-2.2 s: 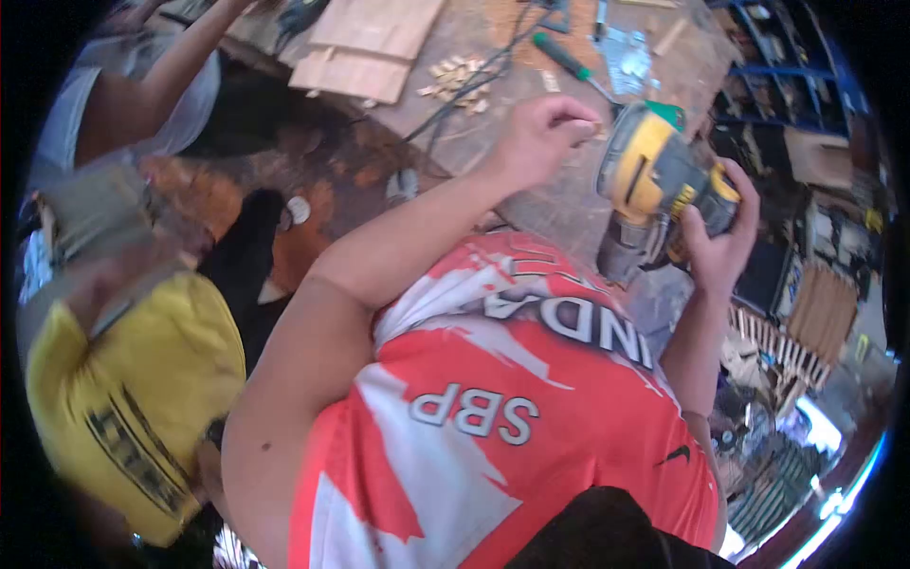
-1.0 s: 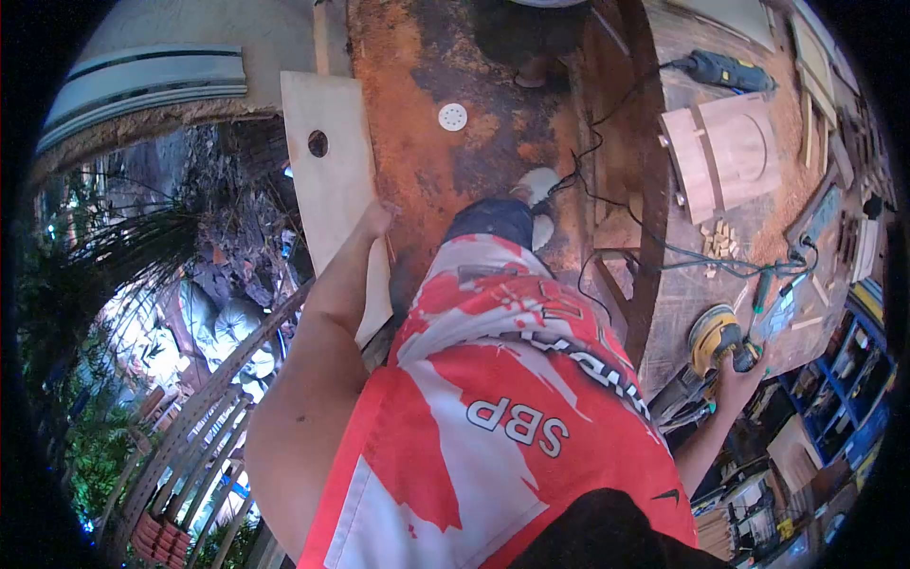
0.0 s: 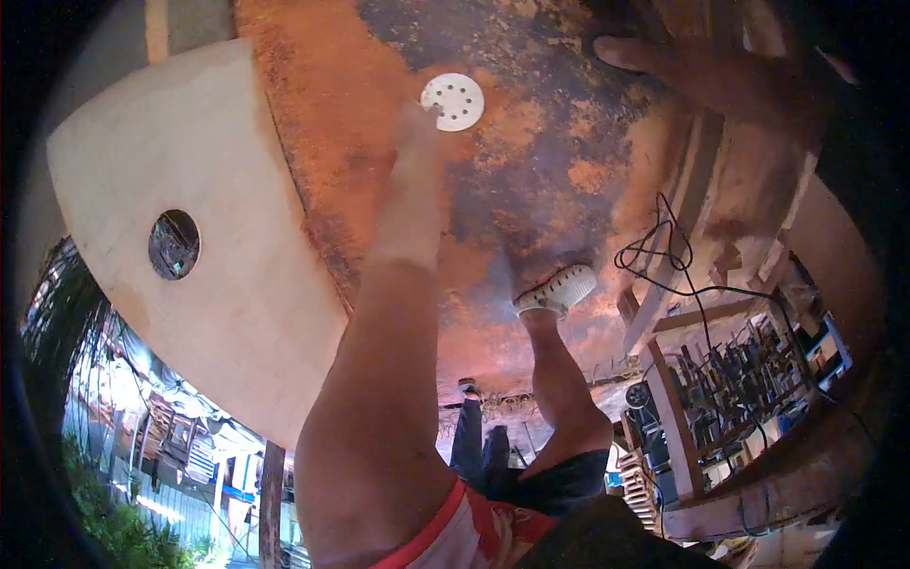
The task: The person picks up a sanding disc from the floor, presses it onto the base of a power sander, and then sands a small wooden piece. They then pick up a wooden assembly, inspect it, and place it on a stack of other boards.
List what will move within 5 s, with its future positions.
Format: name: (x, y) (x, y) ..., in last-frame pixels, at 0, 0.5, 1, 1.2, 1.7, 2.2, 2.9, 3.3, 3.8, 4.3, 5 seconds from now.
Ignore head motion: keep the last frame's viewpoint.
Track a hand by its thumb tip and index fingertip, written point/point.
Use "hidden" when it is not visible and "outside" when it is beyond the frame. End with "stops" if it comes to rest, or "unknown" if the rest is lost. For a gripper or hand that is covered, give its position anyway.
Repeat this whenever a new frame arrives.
round sanding disc with holes: (452, 101) (458, 100) (593, 433) outside (768, 531) (795, 534) hidden hidden hidden (800, 514) (805, 517)
yellow and black orbital sander: hidden hidden (733, 518) (735, 515) (725, 531) (745, 537) (750, 532) (748, 528) (748, 520) stops
left hand: (439, 105)/(419, 107) (441, 111)/(426, 113) (573, 389)/(566, 379) outside (771, 526)/(776, 519) (774, 533)/(770, 526) unknown
right hand: (748, 543)/(748, 542) (748, 545)/(749, 543) (753, 534)/(764, 526) (751, 541)/(767, 535) (730, 561)/(746, 556) outside (747, 567)/(761, 565) (746, 563)/(762, 561) (752, 555)/(768, 551) (752, 550)/(768, 546) (765, 542)/(780, 537)

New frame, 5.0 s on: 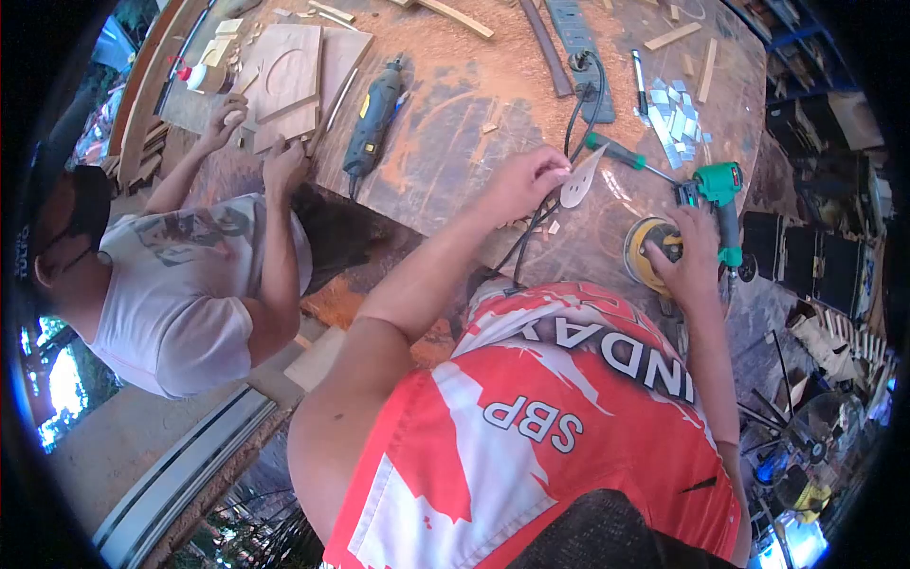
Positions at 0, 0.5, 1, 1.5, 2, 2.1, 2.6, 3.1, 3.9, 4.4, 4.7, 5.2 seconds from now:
round sanding disc with holes: (582, 178) (571, 166) (575, 230) (577, 239) (587, 253) stops
small wooden piece: hidden (492, 132) (515, 128) (577, 254) (588, 265) (594, 266) (609, 255) (595, 254) (614, 265) hidden hidden hidden
left hand: (558, 166)/(559, 162) (488, 129)/(484, 118) (523, 128)/(525, 120) (576, 257)/(579, 252) (587, 262)/(591, 268) (592, 270)/(595, 269) (572, 277)/(579, 265) (576, 273)/(584, 237) (577, 275)/(583, 232) stops
right hand: (654, 245)/(669, 207) (564, 184)/(558, 143) (604, 230)/(607, 202) (598, 244)/(603, 221) (587, 273)/(592, 254) (595, 272)/(601, 253) (616, 257)/(608, 247) (596, 255)/(599, 247) (615, 267)/(617, 261) (593, 248)/(598, 243) (590, 255)/(593, 245) (591, 256)/(594, 255)

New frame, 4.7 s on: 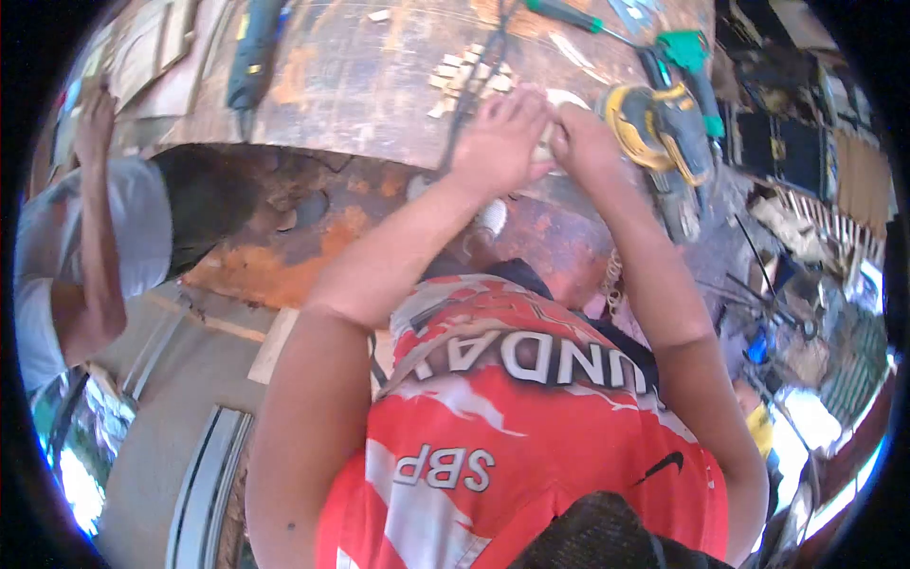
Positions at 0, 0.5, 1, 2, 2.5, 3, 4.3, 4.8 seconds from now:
right hand: (559, 132)/(560, 120) (561, 133)/(565, 131) (567, 144)/(566, 129) (598, 137)/(597, 134) (581, 126)/(579, 120) (557, 128)/(560, 118) (558, 125)/(560, 121) (561, 121)/(565, 122)

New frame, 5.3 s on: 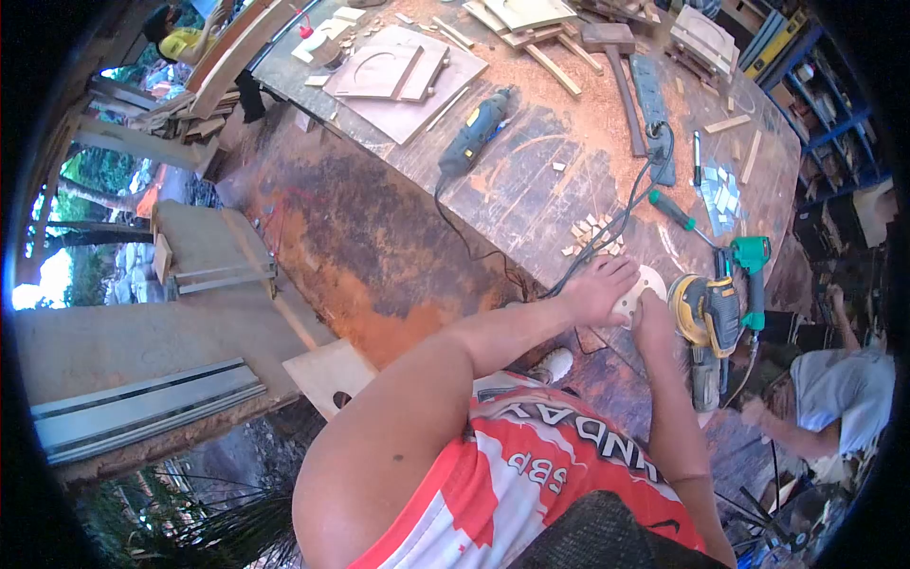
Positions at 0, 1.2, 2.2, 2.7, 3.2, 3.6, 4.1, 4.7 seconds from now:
right hand: (643, 288)/(645, 292) (641, 298)/(643, 283) (640, 304)/(644, 290) (636, 303)/(643, 287) (642, 296)/(644, 290) (641, 305)/(643, 297) (660, 312)/(659, 306) (652, 314)/(660, 301)

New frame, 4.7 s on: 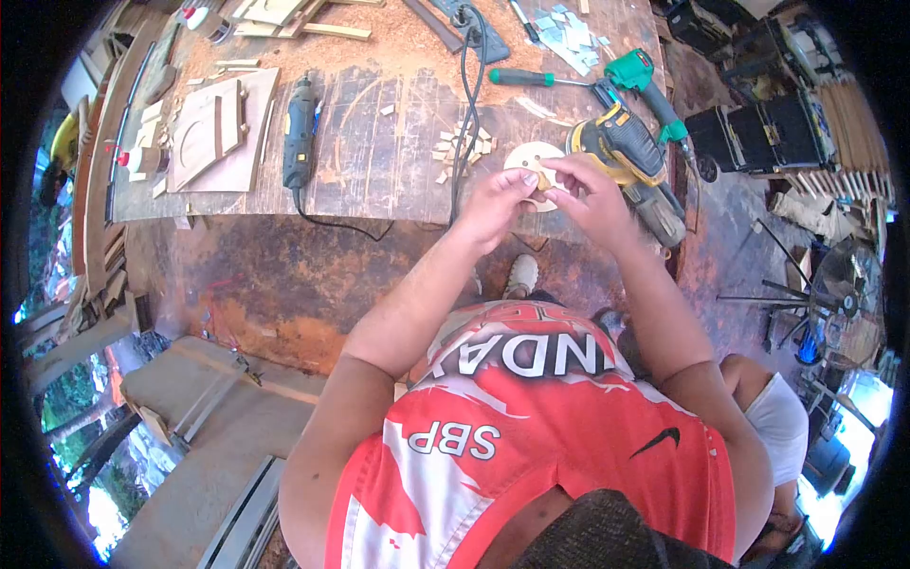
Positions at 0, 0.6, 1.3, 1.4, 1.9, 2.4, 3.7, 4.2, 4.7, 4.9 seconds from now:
left hand: (532, 173)/(544, 180) (538, 178)/(539, 177) (535, 196)/(519, 155) stops
right hand: (549, 187)/(550, 170) (546, 178)/(545, 164) (532, 169)/(535, 163) (533, 167)/(536, 163) (529, 165)/(534, 161) (534, 168)/(538, 165) (542, 175)/(543, 167) stops

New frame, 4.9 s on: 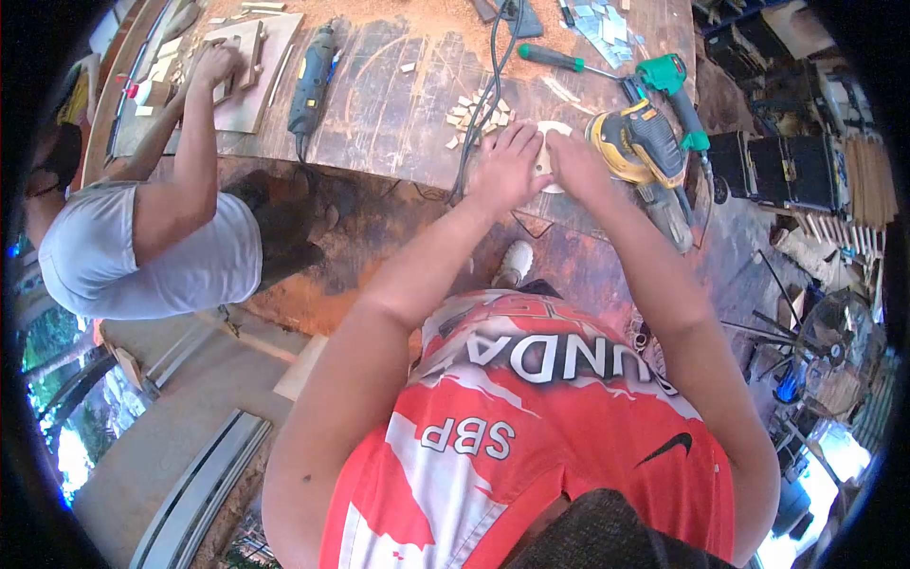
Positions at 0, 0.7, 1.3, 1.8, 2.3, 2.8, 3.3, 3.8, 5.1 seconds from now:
small wooden piece: hidden hidden hidden hidden hidden hidden hidden (592, 168) (578, 182)
left hand: (549, 176)/(539, 134) (547, 175)/(536, 131) (550, 175)/(537, 132) (548, 175)/(539, 132) (548, 175)/(539, 133) (548, 177)/(537, 133) (547, 174)/(536, 132) (555, 167)/(560, 140) (567, 175)/(574, 176)
right hand: (556, 154)/(556, 144) (558, 158)/(559, 148) (559, 153)/(559, 148) (556, 155)/(555, 142) (554, 152)/(552, 141) (555, 156)/(554, 144) (554, 157)/(555, 145) (605, 167)/(594, 158) (584, 197)/(580, 177)

